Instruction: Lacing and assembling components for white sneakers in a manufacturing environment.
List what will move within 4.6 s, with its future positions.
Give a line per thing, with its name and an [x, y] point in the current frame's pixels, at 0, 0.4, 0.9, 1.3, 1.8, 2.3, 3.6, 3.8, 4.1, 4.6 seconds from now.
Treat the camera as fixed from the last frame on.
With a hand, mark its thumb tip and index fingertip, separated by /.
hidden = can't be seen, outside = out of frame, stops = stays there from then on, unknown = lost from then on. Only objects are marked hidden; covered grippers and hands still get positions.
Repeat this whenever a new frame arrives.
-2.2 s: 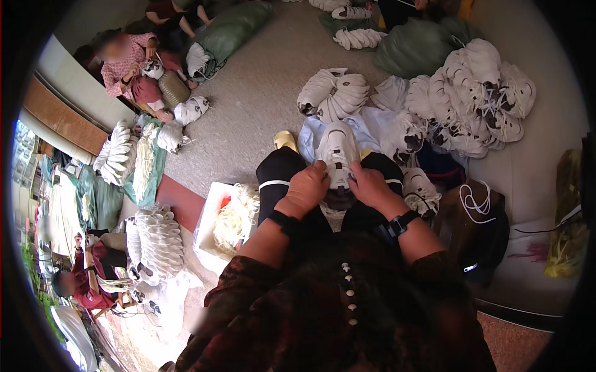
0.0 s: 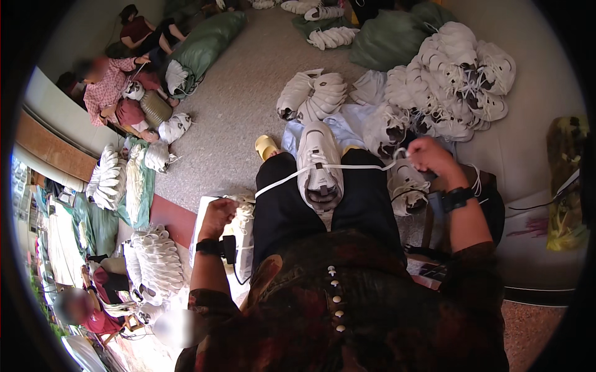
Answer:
white shoelace: [321, 166] [320, 166] [318, 166] [310, 167] [328, 165] [314, 158] [318, 159] [316, 159] stops
left hand: [229, 210]/[229, 215] [296, 178]/[293, 178] [303, 177]/[301, 179] [299, 168]/[297, 170] [311, 164]/[311, 165] [303, 160]/[301, 161] [311, 166]/[307, 165] [311, 168]/[308, 168] [313, 168]/[309, 168] [311, 165]/[308, 162]
right hand: [425, 154]/[428, 155] [346, 183]/[354, 180] [338, 166]/[338, 164] [317, 171]/[310, 161] [374, 130]/[379, 114] [320, 178]/[315, 172] [321, 174]/[320, 165] [316, 175]/[317, 169] [318, 170]/[319, 167] [319, 164]/[312, 157]

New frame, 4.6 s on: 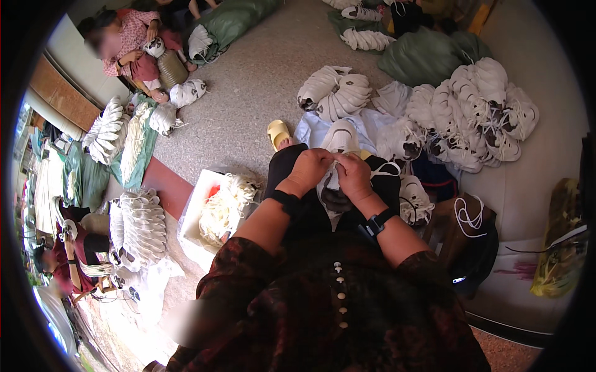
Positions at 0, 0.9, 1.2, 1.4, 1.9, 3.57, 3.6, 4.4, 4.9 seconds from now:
white shoelace: [335, 156] [339, 152] [343, 151] [343, 156] [338, 166] [350, 165] [349, 166] [338, 166] [339, 166]
left hand: [332, 163]/[329, 159] [333, 170]/[336, 165] [334, 167]/[339, 162] [323, 156]/[326, 157] [144, 184]/[148, 186] [206, 171]/[199, 161] [226, 165]/[220, 153] [171, 199]/[171, 198] [302, 185]/[303, 187]
right hand: [340, 164]/[335, 155] [342, 160]/[335, 157] [340, 158]/[334, 155] [355, 160]/[352, 152] [367, 167]/[363, 161] [454, 162]/[458, 164] [458, 162]/[463, 164] [487, 173]/[491, 172] [356, 177]/[358, 180]

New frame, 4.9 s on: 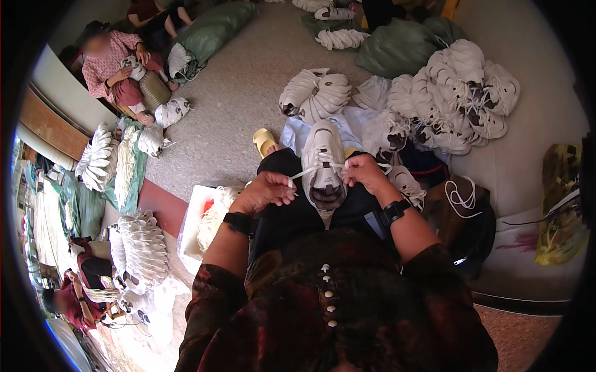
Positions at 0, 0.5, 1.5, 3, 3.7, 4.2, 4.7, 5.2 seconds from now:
left hand: [290, 188]/[291, 189] [308, 170]/[304, 175] [314, 168]/[308, 168] [285, 179]/[284, 179] [299, 180]/[297, 167] [210, 189]/[211, 190] [258, 192]/[258, 193] [325, 186]/[324, 188]
right hand: [342, 174]/[345, 176] [336, 168]/[338, 169] [331, 170]/[331, 169] [390, 155]/[392, 159] [348, 182]/[347, 173] [426, 153]/[428, 153] [370, 168]/[374, 172] [340, 174]/[342, 172]

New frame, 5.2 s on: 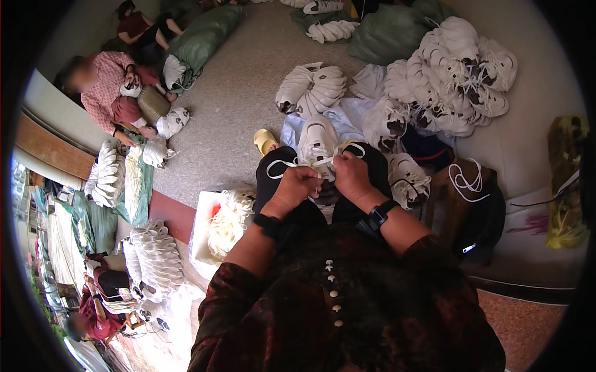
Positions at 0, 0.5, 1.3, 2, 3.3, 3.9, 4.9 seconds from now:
white sneaker upper: [319, 156] [319, 153] [318, 158] [322, 155] [331, 147] [325, 152] [360, 127]
white shoelace: [321, 162] [322, 159] [316, 165] [314, 166] [322, 155] [310, 154] [374, 116]
white sneaker upper: [408, 179] [408, 179] [408, 179] [408, 179] hidden [378, 133] [233, 146]
left hand: [321, 181]/[321, 183] [325, 178]/[327, 181] [300, 192]/[298, 194] [305, 168]/[304, 167] [312, 168]/[309, 161] [329, 195]/[336, 182] [238, 168]/[233, 161]
right hand: [338, 167]/[339, 165] [332, 167]/[335, 164] [340, 171]/[342, 170] [319, 176]/[316, 174] [337, 199]/[335, 189] [382, 143]/[382, 126] [359, 177]/[369, 168]

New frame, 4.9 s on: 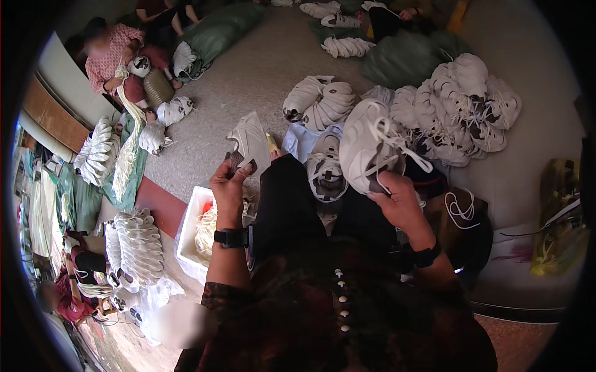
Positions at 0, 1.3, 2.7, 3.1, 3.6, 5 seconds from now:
white sneaker upper: [372, 147] [389, 143] stops
white sneaker upper: [249, 144] [329, 159] [320, 164] [320, 164] [320, 164] [329, 175]
white shoelace: hidden hidden [235, 204] [240, 222] [301, 188] [322, 164]
left hand: [251, 167]/[246, 159] [338, 172]/[335, 156] [270, 196]/[268, 199] [321, 189]/[319, 189] [249, 191]/[246, 193] [317, 162]/[318, 164]
right hand: [371, 194]/[382, 187] [346, 175]/[351, 159] [370, 158]/[372, 149] [321, 181]/[315, 178] [359, 185]/[360, 186] [328, 166]/[332, 162]

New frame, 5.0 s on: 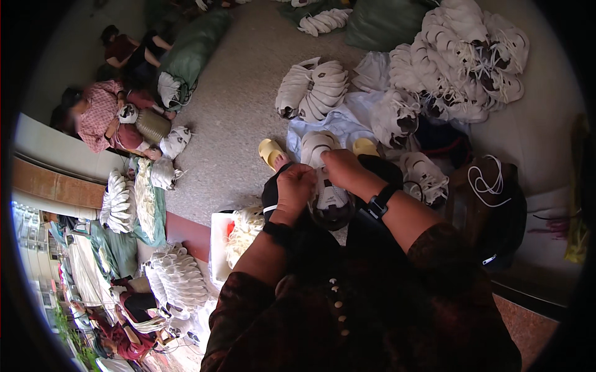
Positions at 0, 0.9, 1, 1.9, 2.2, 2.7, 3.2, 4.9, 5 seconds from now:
white shoelace: [318, 170] [318, 168] [319, 168] [320, 165] [324, 165] [330, 168] [320, 171] [291, 171] [295, 168]
left hand: [310, 171]/[313, 172] [308, 167]/[305, 167] [309, 168]/[307, 168] [312, 169]/[311, 167] [311, 171]/[310, 170] [197, 205]/[199, 207] [170, 264]/[171, 266] [329, 172]/[328, 171] [332, 171]/[327, 172]
right hand: [325, 170]/[329, 165] [325, 164]/[328, 163] [326, 164]/[329, 162] [335, 166]/[335, 163] [340, 165]/[343, 163] [501, 85]/[500, 86] [495, 103]/[497, 105] [336, 171]/[336, 167] [337, 171]/[337, 168]

